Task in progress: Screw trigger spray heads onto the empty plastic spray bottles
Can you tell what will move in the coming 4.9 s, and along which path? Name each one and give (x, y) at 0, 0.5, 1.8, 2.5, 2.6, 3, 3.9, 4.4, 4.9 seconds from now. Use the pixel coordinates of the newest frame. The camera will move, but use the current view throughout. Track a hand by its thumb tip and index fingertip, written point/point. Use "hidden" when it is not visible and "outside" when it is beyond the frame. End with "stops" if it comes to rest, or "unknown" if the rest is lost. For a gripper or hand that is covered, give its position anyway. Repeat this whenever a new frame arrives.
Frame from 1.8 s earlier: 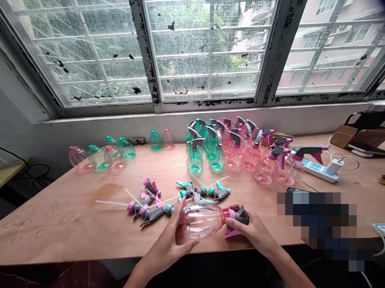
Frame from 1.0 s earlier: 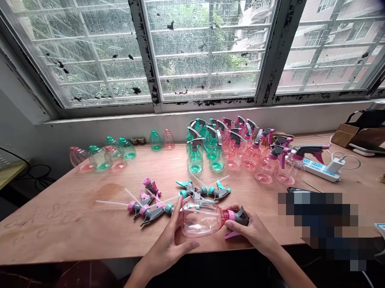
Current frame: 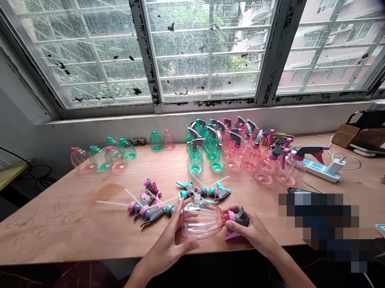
pink translucent bottle: (202, 221) (202, 220) (203, 219) (202, 221) (202, 221) (202, 221) (205, 240) (205, 250) (205, 220)
pink and grey spray head: (239, 218) (238, 217) (239, 215) (239, 215) (239, 215) (238, 216) (244, 229) (250, 251) (251, 237)
left hand: (197, 242)/(183, 197) (194, 240)/(182, 199) (194, 239)/(180, 197) (195, 244)/(181, 198) (193, 242)/(182, 198) (194, 245)/(183, 199) (183, 249)/(194, 224) (183, 255)/(183, 218) (181, 236)/(179, 213)
right hand: (225, 222)/(225, 217) (226, 221)/(226, 217) (226, 217)/(226, 215) (226, 215)/(225, 214) (226, 215)/(225, 214) (226, 216)/(225, 214) (232, 234)/(230, 229) (232, 233)/(237, 257) (229, 241)/(230, 230)

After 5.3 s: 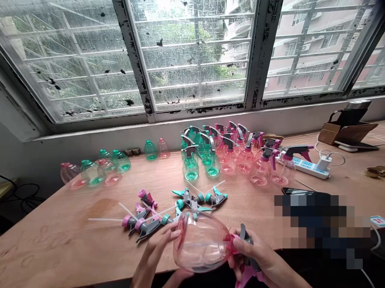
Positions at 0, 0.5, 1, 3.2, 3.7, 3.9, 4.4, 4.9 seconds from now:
pink translucent bottle: (202, 242) (200, 236) (204, 239) (240, 173) stops
pink and grey spray head: (247, 250) (244, 244) (249, 251) (249, 155) stops
green translucent bottle: (122, 161) (122, 161) (122, 161) (130, 160) (144, 174) (154, 184) (191, 222) (192, 230)
teal and grey spray head: (217, 199) (217, 199) (217, 199) (217, 199) (217, 200) (238, 211) (239, 200) (265, 232)
left hand: (183, 267)/(169, 233) (182, 285)/(172, 225) outside/(178, 219) (135, 151)/(131, 147) unknown
right hand: (230, 240)/(230, 252) (225, 247)/(225, 245) (230, 261)/(230, 243) (213, 183)/(211, 178) (215, 209)/(214, 203) (233, 218)/(234, 212) (238, 203)/(232, 200) (261, 232)/(247, 228)

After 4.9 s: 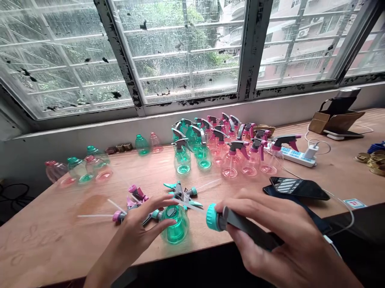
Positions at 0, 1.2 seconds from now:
green translucent bottle: (174, 224) (182, 202)
teal and grey spray head: (238, 224) (191, 202)
left hand: (173, 221)/(174, 198) (191, 234)/(189, 196)
right hand: (234, 225)/(217, 222) (182, 213)/(184, 201)

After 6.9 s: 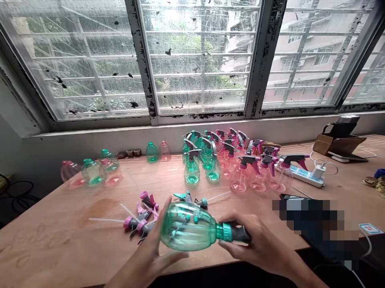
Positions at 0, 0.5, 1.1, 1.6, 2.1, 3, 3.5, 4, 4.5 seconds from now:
green translucent bottle: (189, 226) (204, 235) stops
left hand: (183, 249)/(171, 201) (188, 253)/(183, 209) (193, 266)/(191, 217) (193, 267)/(189, 216) (191, 261)/(188, 216) (195, 269)/(184, 213) (194, 263)/(184, 212) stops
right hand: (221, 247)/(218, 231) (229, 235)/(229, 231) (230, 234)/(229, 230) (229, 235)/(228, 229) (229, 237)/(228, 231) stops

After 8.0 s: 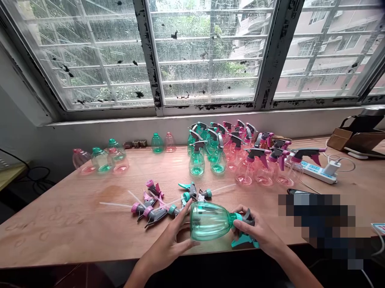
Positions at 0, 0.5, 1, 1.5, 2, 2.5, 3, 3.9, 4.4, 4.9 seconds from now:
green translucent bottle: (210, 222) (210, 222) (209, 222) (208, 222) (209, 223) (208, 223) (208, 224) (208, 223) (209, 223) (209, 241)
teal and grey spray head: (246, 221) (245, 220) (245, 220) (245, 221) (245, 221) (245, 220) (245, 221) (245, 221) (245, 221) (249, 240)
left hand: (197, 241)/(191, 201) (198, 244)/(191, 200) (197, 245)/(191, 202) (198, 245)/(190, 200) (197, 246)/(191, 202) (197, 248)/(192, 203) (196, 249)/(191, 203) (197, 245)/(192, 202) (196, 246)/(191, 201) (201, 266)/(190, 210)
right hand: (233, 222)/(233, 218) (233, 223)/(233, 218) (233, 222)/(232, 219) (232, 222)/(232, 219) (232, 222)/(233, 218) (232, 223)/(232, 219) (232, 223)/(231, 219) (232, 222)/(231, 219) (233, 223)/(232, 220) (233, 226)/(234, 244)

